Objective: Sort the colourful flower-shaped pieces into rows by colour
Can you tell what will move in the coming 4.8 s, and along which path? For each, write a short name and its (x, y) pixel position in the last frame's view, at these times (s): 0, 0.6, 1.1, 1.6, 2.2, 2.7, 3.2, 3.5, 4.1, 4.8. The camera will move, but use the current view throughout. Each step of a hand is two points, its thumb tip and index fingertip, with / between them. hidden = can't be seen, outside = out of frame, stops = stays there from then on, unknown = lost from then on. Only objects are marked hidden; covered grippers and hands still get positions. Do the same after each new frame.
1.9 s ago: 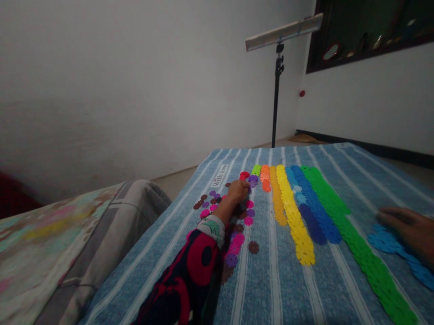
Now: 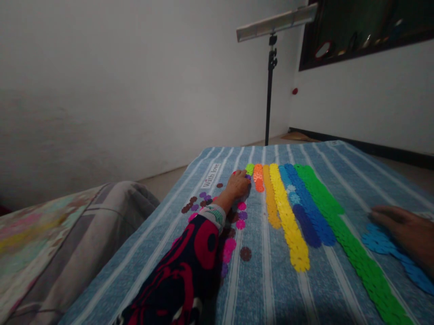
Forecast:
brown flower-shaped piece: (245, 254) (245, 254) (245, 254) (245, 254) (245, 254) (246, 251) (246, 248) (241, 231) (229, 216) (228, 215)
left hand: (247, 184)/(250, 185) (213, 197)/(218, 198) (193, 213)/(199, 213) (182, 214)/(188, 212) (184, 214)/(190, 211) (184, 212)/(185, 205) (186, 215)/(192, 208) stops
right hand: (372, 214)/(373, 212) (373, 213)/(373, 214) (375, 214)/(378, 215) (374, 213)/(376, 214) (305, 212)/(305, 213) (250, 263)/(249, 260) (252, 264)/(250, 259) (245, 244)/(244, 241) (231, 217)/(228, 214) (227, 217)/(229, 214)

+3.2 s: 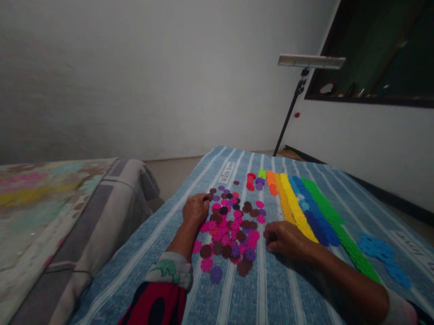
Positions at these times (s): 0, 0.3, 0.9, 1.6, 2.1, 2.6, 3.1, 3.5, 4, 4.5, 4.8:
brown flower-shaped piece: (267, 237) (263, 222) (246, 209) (245, 208) stops
right hand: (273, 250)/(271, 246) (265, 233)/(265, 230) (249, 210)/(246, 207) (246, 209)/(246, 207) (245, 210)/(245, 208) (247, 210)/(247, 209) (242, 207)/(244, 206) (245, 208)/(244, 208) (248, 211)/(246, 211) stops

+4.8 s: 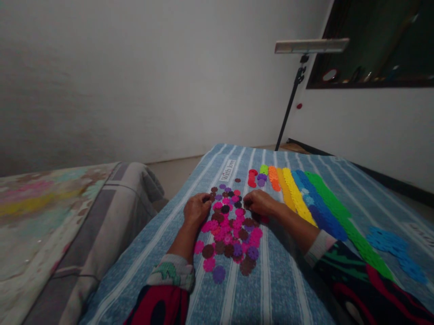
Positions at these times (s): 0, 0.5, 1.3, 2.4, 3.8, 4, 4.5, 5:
brown flower-shaped piece: (245, 203) (246, 203) (246, 206) (276, 188) hidden hidden hidden hidden
right hand: (251, 208)/(246, 211) (247, 207)/(244, 206) (249, 209)/(244, 212) (271, 189)/(273, 188) (267, 204)/(263, 203) (265, 200)/(263, 198) (263, 203)/(261, 200) (260, 203)/(261, 199)

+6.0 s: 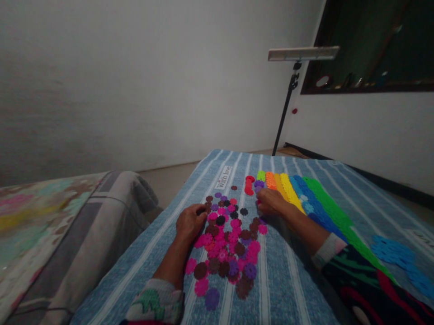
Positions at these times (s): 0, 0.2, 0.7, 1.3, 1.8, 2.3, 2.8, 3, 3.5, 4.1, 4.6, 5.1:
pink flower-shaped piece: (258, 202) (266, 188) stops
purple flower-shaped piece: hidden hidden hidden hidden hidden hidden hidden hidden hidden (215, 216) (235, 204) (264, 185)
left hand: (204, 213)/(208, 209) (205, 213)/(208, 208) (205, 214)/(209, 210) (206, 213)/(209, 209) (205, 213)/(208, 209) (207, 214)/(209, 209) (209, 213)/(210, 211) (210, 214)/(210, 211) (213, 219)/(214, 213) (215, 219)/(214, 220) (232, 204)/(233, 207) (261, 189)/(262, 191)
right hand: (259, 201)/(261, 201) (265, 192)/(267, 192) (261, 192)/(265, 191) (265, 188)/(268, 190) (267, 188)/(266, 190) (264, 227)/(263, 228) (285, 280)/(285, 291) (285, 281)/(285, 293) (285, 280)/(286, 294) (284, 279)/(286, 293) (284, 276)/(286, 290) (283, 274)/(286, 286)

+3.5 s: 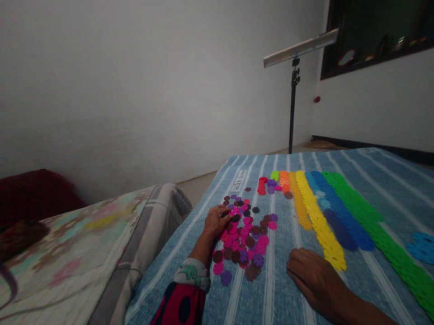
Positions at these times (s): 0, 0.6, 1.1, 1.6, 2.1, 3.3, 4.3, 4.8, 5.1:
pink flower-shaped piece: (273, 226) (273, 226) (273, 226) (273, 226) (273, 226) (273, 226) (273, 223) (278, 187) (278, 187)
purple flower-shaped piece: hidden (229, 213) (243, 202) (275, 183) (275, 182) (271, 188) stops
left hand: (230, 216)/(231, 211) (231, 216)/(231, 217) (243, 202)/(245, 205) (273, 187)/(276, 188) (274, 185)/(275, 187) (248, 207)/(253, 209) (270, 223)/(269, 223) (272, 188)/(274, 190) (273, 188)/(275, 189)
right hand: (293, 270)/(294, 282) (292, 268)/(294, 282) (291, 266)/(293, 278) (290, 264)/(292, 274) (290, 264)/(292, 273) (290, 263)/(292, 275) (289, 263)/(291, 274) (289, 261)/(291, 271) (290, 260)/(292, 270)

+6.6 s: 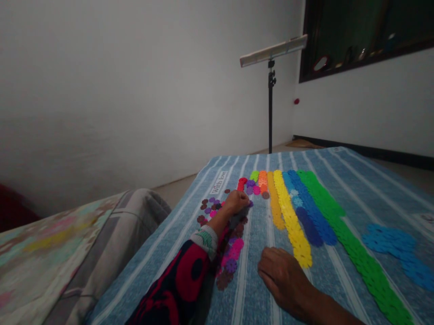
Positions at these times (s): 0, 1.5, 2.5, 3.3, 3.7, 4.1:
purple flower-shaped piece: (250, 203) (250, 191) (250, 191) (250, 191) hidden hidden
brown flower-shaped piece: (244, 221) (244, 221) (245, 220) (256, 203) (267, 195) (266, 195)
left hand: (248, 203)/(249, 206) (231, 224)/(233, 226) (247, 221)/(240, 220) (256, 205)/(250, 204) (266, 197)/(263, 198) (259, 199)/(259, 199)

